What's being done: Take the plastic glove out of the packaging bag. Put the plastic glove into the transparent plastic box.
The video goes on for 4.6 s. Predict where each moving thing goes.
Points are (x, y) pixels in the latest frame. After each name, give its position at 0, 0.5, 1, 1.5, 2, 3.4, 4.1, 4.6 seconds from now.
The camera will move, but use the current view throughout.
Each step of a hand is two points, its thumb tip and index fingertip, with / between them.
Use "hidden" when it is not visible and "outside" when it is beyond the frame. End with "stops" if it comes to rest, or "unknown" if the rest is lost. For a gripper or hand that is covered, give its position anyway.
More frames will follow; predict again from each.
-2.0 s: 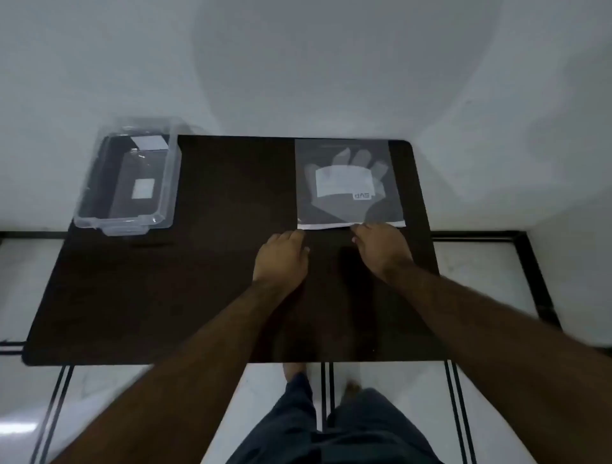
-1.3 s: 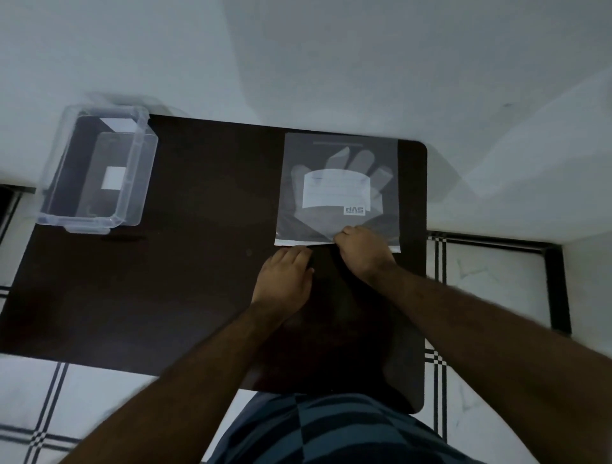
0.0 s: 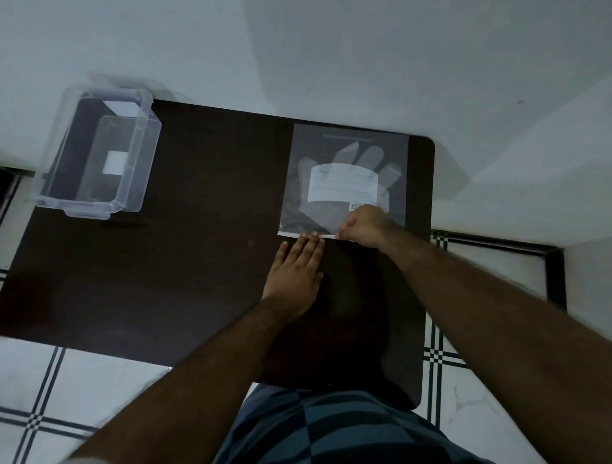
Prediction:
clear plastic glove: (343, 189) (343, 189) (343, 189) (344, 182) (346, 183) (323, 270) (300, 310) (298, 314)
left hand: (320, 270)/(318, 238) (328, 258)/(324, 235) (336, 228)/(336, 224) (353, 232)/(346, 224) (347, 222)/(348, 226) (305, 328)/(308, 326) (303, 384)/(289, 375) (299, 361)/(296, 339)
right hand: (338, 236)/(341, 234) (345, 209)/(345, 214) (352, 194)/(348, 199) (353, 193)/(350, 197) (352, 200)/(349, 203) (341, 215)/(340, 187) (311, 277)/(314, 256) (325, 330)/(328, 311)

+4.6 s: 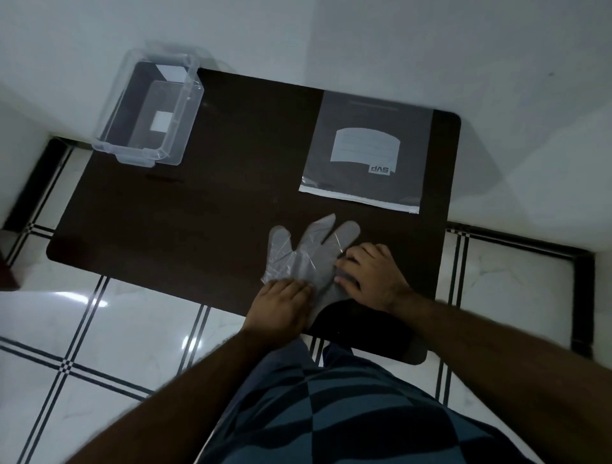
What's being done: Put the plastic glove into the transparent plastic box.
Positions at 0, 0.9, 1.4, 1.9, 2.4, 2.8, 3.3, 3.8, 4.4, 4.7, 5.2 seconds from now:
clear plastic glove: (313, 268) (313, 266) (316, 272) (306, 266) (307, 271) (301, 274) (309, 267) (308, 267) (311, 265) (311, 263) (303, 266)
left hand: (310, 303)/(309, 286) (310, 290)/(309, 278) (308, 291)/(307, 277) (257, 273)/(267, 266) (273, 293)/(282, 281) (271, 290)/(280, 275) (238, 281)/(246, 273) (248, 282)/(254, 279) (277, 275)/(278, 270) (277, 276)/(276, 271) (277, 286)/(290, 270)
right hand: (337, 278)/(341, 264) (309, 300)/(319, 277) (345, 306)/(387, 293) (288, 275)/(294, 266) (316, 229)/(321, 212) (306, 240)/(311, 226) (260, 290)/(276, 287) (273, 281)/(276, 283) (286, 276)/(285, 279) (292, 271)/(290, 276) (311, 267)/(305, 270)

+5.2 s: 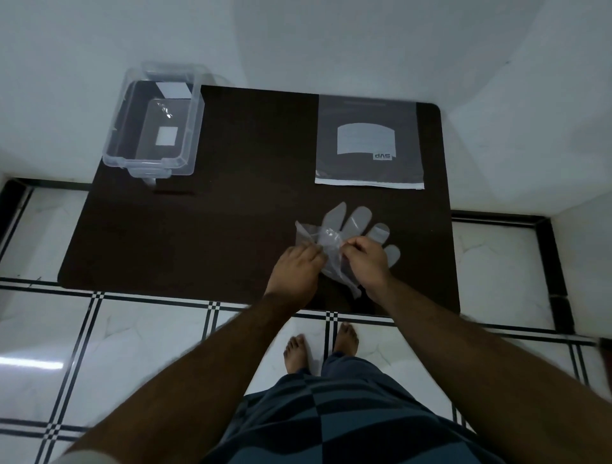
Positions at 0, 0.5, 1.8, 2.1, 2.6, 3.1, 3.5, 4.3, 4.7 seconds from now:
clear plastic glove: (339, 246) (347, 243) (424, 166) (435, 144) (425, 107) (354, 81) (195, 68) outside outside
clear plastic glove: (359, 255) (313, 254) (346, 262) (338, 249) stops
left hand: (317, 269)/(326, 252) (329, 274)/(324, 276) (350, 233)/(346, 220) (391, 103)/(377, 53) (419, 35)/outside outside outside/(135, 1) outside (44, 19)/(62, 19)
right hand: (347, 246)/(341, 250) (371, 238)/(365, 239) (412, 130)/(412, 143) (428, 95)/(425, 111) outside/(455, 28) outside outside outside (101, 26)/(106, 29)

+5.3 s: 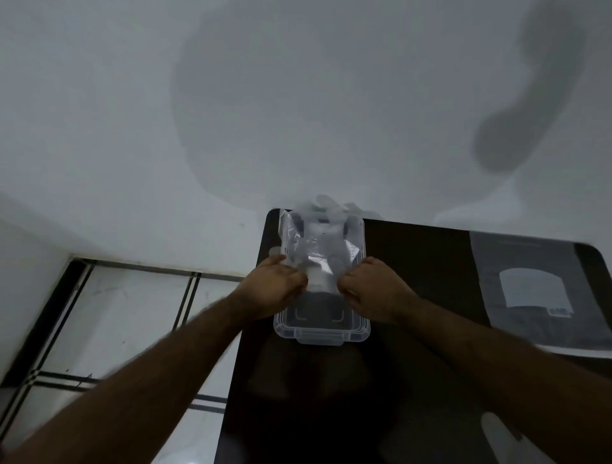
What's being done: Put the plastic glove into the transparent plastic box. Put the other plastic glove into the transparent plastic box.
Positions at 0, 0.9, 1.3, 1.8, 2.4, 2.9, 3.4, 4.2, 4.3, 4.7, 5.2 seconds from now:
clear plastic glove: (321, 244) (322, 277) (323, 279) (324, 276) (323, 273) (326, 272) (326, 279) stops
clear plastic glove: (512, 445) (512, 445) (512, 445) (512, 445) (512, 445) (512, 445) (512, 445) (520, 438) (517, 443) (548, 458) (496, 322)
left hand: (300, 289)/(298, 288) (307, 312)/(299, 310) (317, 312)/(302, 307) (298, 277)/(297, 263) (308, 258)/(305, 241) (305, 299)/(303, 290) (439, 417)/(431, 417) outside outside outside (509, 334)/(513, 333)
right hand: (346, 293)/(346, 297) (332, 290)/(339, 286) (335, 294)/(332, 279) (329, 295)/(321, 268) (327, 291)/(323, 264) (345, 302)/(342, 279) (499, 438)/(486, 415) outside outside outside (609, 320)/(602, 316)

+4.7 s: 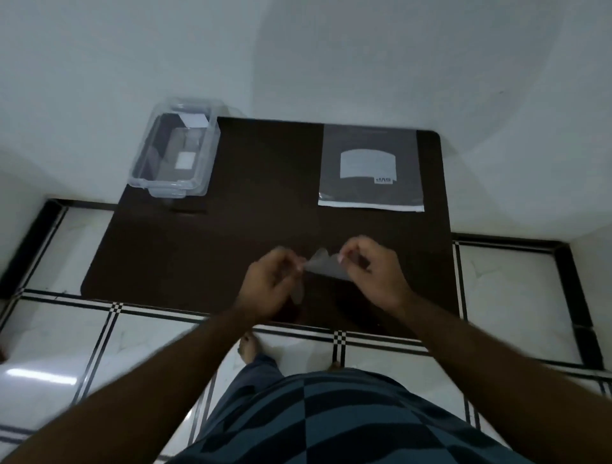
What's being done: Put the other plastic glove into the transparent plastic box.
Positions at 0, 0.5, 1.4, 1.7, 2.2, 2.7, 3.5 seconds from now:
clear plastic glove: (323, 268) (253, 147) (164, 57) (156, 61) (184, 105) (191, 148) (189, 157)
left hand: (297, 270)/(301, 267) (176, 101)/(179, 101) outside/(99, 1) (96, 27)/(106, 28) (138, 127)/(141, 121) (150, 167)/(151, 165) (162, 174)/(159, 185)
right hand: (342, 262)/(341, 258) (233, 84)/(228, 81) outside (143, 26)/(138, 21) (171, 117)/(174, 119) (186, 163)/(186, 166) (175, 174)/(195, 178)

